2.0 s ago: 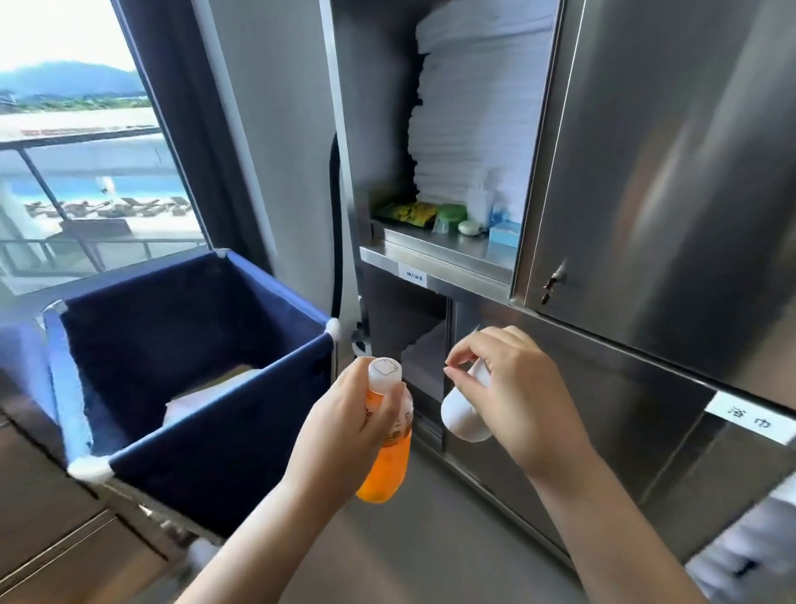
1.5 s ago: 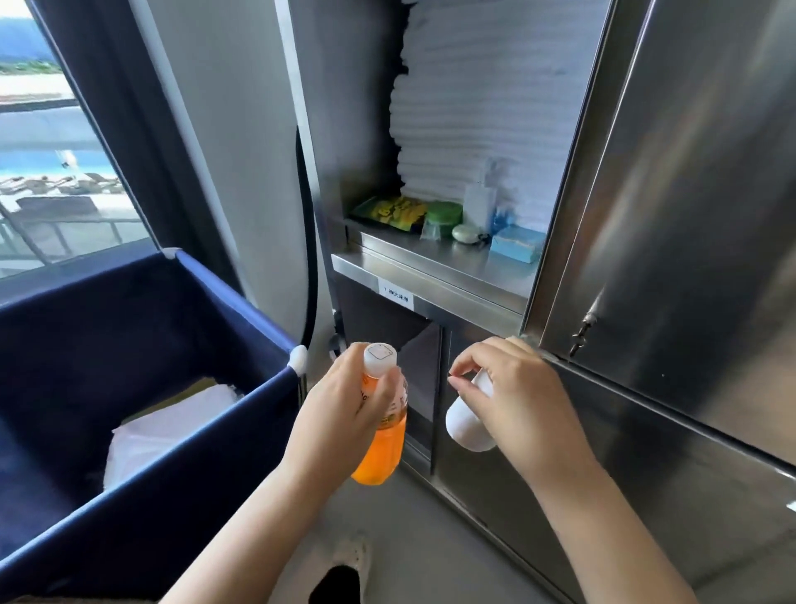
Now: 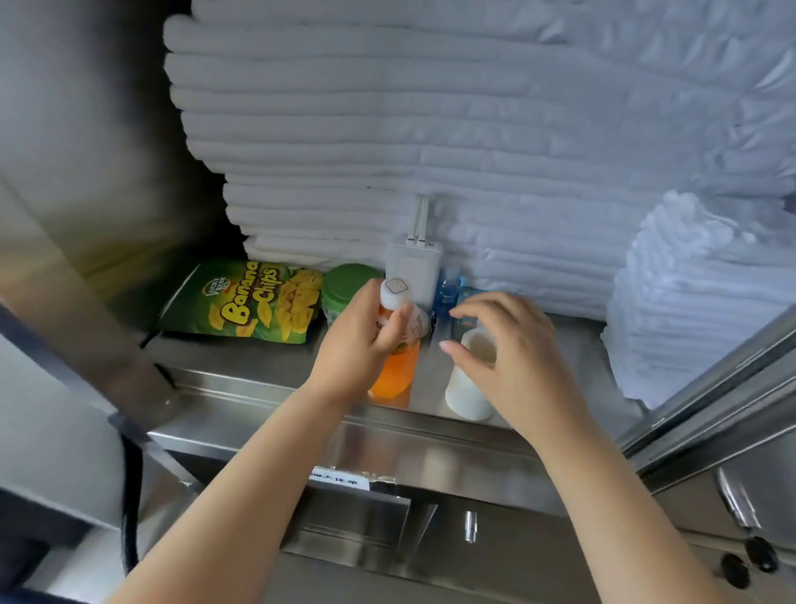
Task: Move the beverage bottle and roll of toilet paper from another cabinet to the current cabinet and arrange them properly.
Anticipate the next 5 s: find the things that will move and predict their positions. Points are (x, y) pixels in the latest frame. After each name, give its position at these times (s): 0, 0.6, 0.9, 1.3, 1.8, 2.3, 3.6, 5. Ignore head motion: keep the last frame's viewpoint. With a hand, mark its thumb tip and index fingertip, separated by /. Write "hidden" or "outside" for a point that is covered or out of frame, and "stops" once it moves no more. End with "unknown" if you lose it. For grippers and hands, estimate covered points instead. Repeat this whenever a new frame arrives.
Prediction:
white toilet paper roll: (471, 377) (477, 374) (495, 367) (494, 372) (498, 378) (504, 383) (500, 380) (497, 379)
left hand: (410, 299)/(402, 301) (415, 307)/(386, 257) (480, 382)/(500, 357) (470, 364)/(482, 353) (473, 375)/(485, 358) (486, 384)/(483, 360) (488, 378)/(485, 353) (494, 377)/(490, 355)
right hand: (445, 341)/(455, 316) (498, 374)/(501, 348) (503, 385)/(510, 357) (515, 386)/(514, 334) (509, 386)/(523, 364) (519, 387)/(534, 388) (509, 376)/(515, 357) (509, 372)/(511, 352)

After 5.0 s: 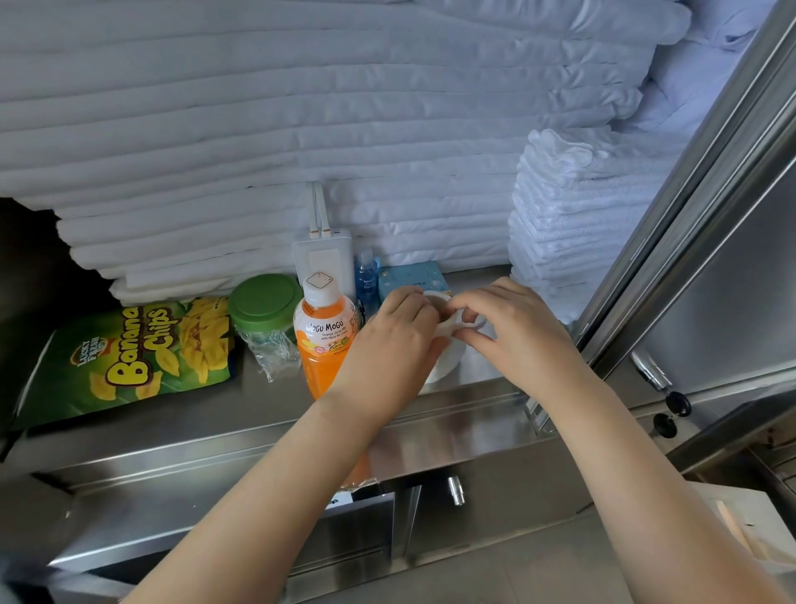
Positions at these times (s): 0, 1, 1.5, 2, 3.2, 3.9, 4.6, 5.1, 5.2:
white toilet paper roll: (443, 342) (439, 330) (434, 329) (441, 328) (422, 317) (404, 309) (393, 280) (388, 274) (389, 275)
blue tissue pack: (413, 280) (413, 280) (413, 280) (413, 280) (413, 280) (419, 278) (437, 285) (429, 285) (429, 286)
left hand: (440, 342)/(430, 323) (436, 345)/(434, 318) (451, 344)/(418, 284) (447, 354)/(423, 300) (415, 358)/(419, 288) (400, 343)/(396, 310) (393, 302)/(383, 265) (390, 305)/(383, 266) (387, 304)/(377, 260)
right hand: (452, 332)/(448, 313) (450, 329)/(450, 312) (440, 329)/(443, 318) (439, 330)/(431, 281) (437, 286)/(423, 281) (422, 315)/(405, 279) (446, 316)/(431, 280) (438, 320)/(420, 285) (441, 320)/(421, 285)

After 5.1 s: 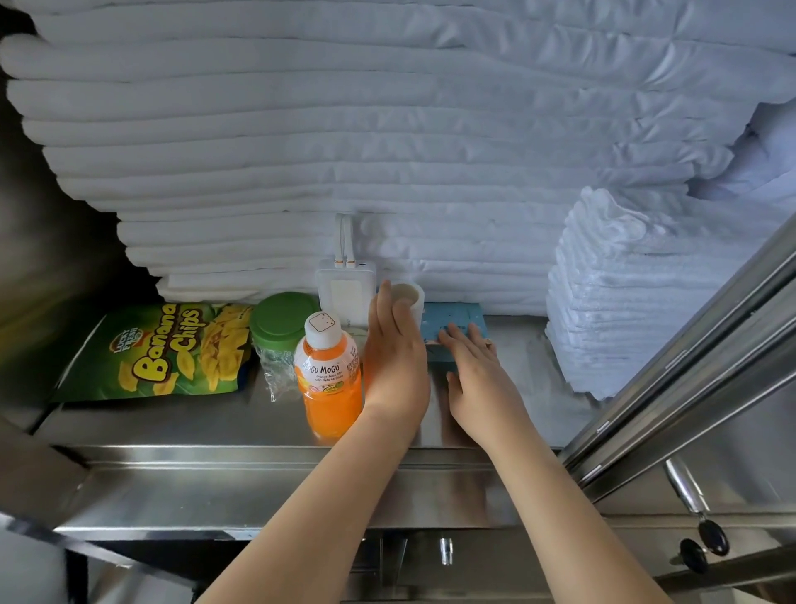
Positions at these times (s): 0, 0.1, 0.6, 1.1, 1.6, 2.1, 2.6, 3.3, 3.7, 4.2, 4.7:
orange Mogu Mogu drink bottle: (328, 379) (328, 379) (328, 379) (325, 372) (340, 377) (316, 390) (218, 391) (86, 386) (71, 379) (33, 382) (21, 376)
left hand: (405, 344)/(404, 303) (401, 343)/(398, 296) (402, 439)/(425, 398) (328, 423)/(294, 385) (340, 421)/(305, 391) (311, 431)/(293, 380) (222, 442)/(177, 383) (117, 478)/(80, 423) (148, 477)/(90, 425) (136, 467)/(60, 424) (124, 463)/(47, 423)
right hand: (452, 367)/(441, 327) (456, 368)/(441, 328) (441, 361)/(439, 318) (336, 417)/(349, 368) (343, 416)/(352, 368) (308, 437)/(336, 395) (232, 442)/(250, 404) (110, 434)/(139, 398) (112, 424)/(124, 390) (82, 419)/(91, 387) (66, 417)/(80, 376)

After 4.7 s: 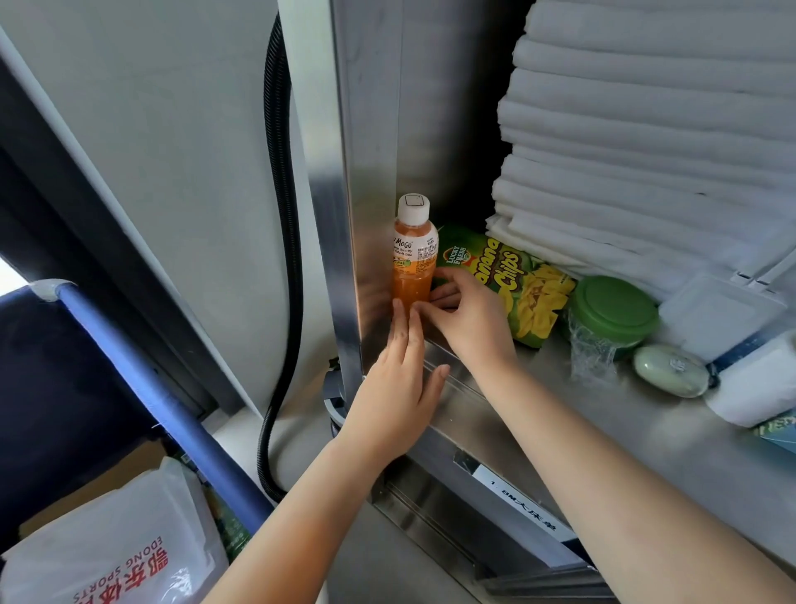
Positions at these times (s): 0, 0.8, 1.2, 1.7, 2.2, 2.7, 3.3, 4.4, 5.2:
left hand: (449, 361)/(416, 300) (452, 385)/(446, 337) (537, 422)/(536, 395) outside unknown
right hand: (414, 300)/(429, 273) (467, 353)/(461, 337) (591, 451)/(586, 421) outside unknown

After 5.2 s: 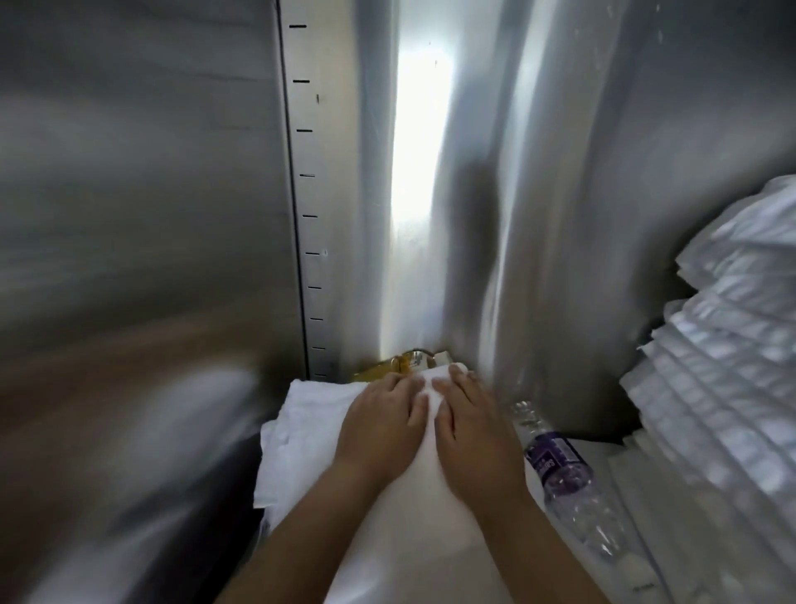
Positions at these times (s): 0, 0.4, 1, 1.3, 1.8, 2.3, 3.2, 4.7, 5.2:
yellow drink bottle: (392, 366) (424, 363) (411, 366) (405, 366) (397, 372) (402, 345) (418, 400) hidden hidden
left hand: (421, 385)/(422, 368) (431, 369)/(418, 329) (435, 370)/(403, 350) (397, 370)/(391, 354) (409, 387)/(383, 356) (415, 368)/(386, 317) (424, 412)/(394, 362) unknown
right hand: (444, 397)/(434, 367) (449, 397)/(437, 367) (448, 400)/(435, 370) (447, 402)/(436, 374) (447, 401)/(435, 377) (447, 403)/(435, 375) (551, 505)/(582, 466) unknown

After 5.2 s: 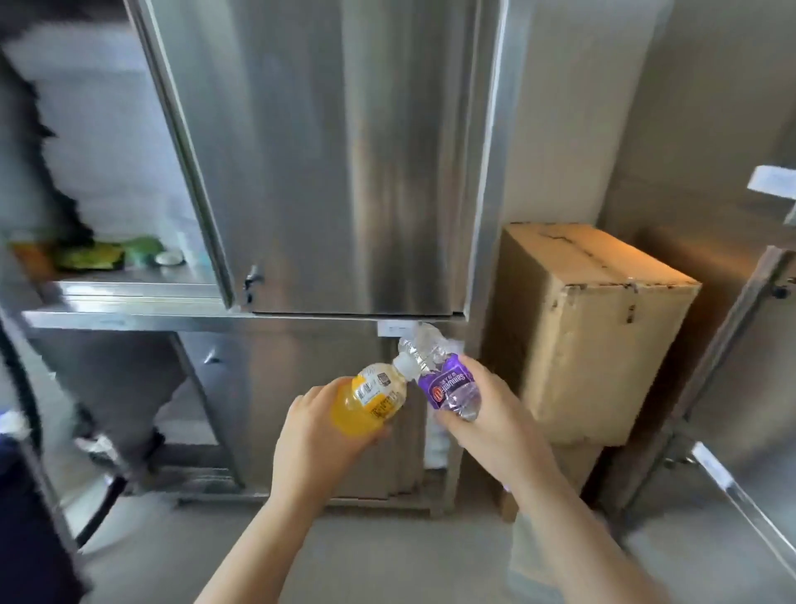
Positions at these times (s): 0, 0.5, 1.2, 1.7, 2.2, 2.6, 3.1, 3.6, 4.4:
yellow drink bottle: (368, 399) (66, 388) (91, 281) (120, 249) stops
clear water bottle with purple label: (444, 376) (137, 353) (140, 269) (148, 259) (157, 262) (154, 260) (164, 263) (126, 234) (122, 221)
left hand: (391, 428)/(366, 381) (98, 402)/(56, 371) (110, 288)/(84, 274) (129, 257)/(113, 242) (129, 249)/(122, 247) (132, 255)/(121, 251) stops
right hand: (432, 408)/(454, 351) (133, 382)/(143, 337) (136, 286)/(145, 262) (147, 278)/(155, 250) (161, 280)/(168, 249) (160, 276)/(165, 245) (176, 279)/(189, 253) (145, 241)/(145, 219) (125, 227)/(134, 188)

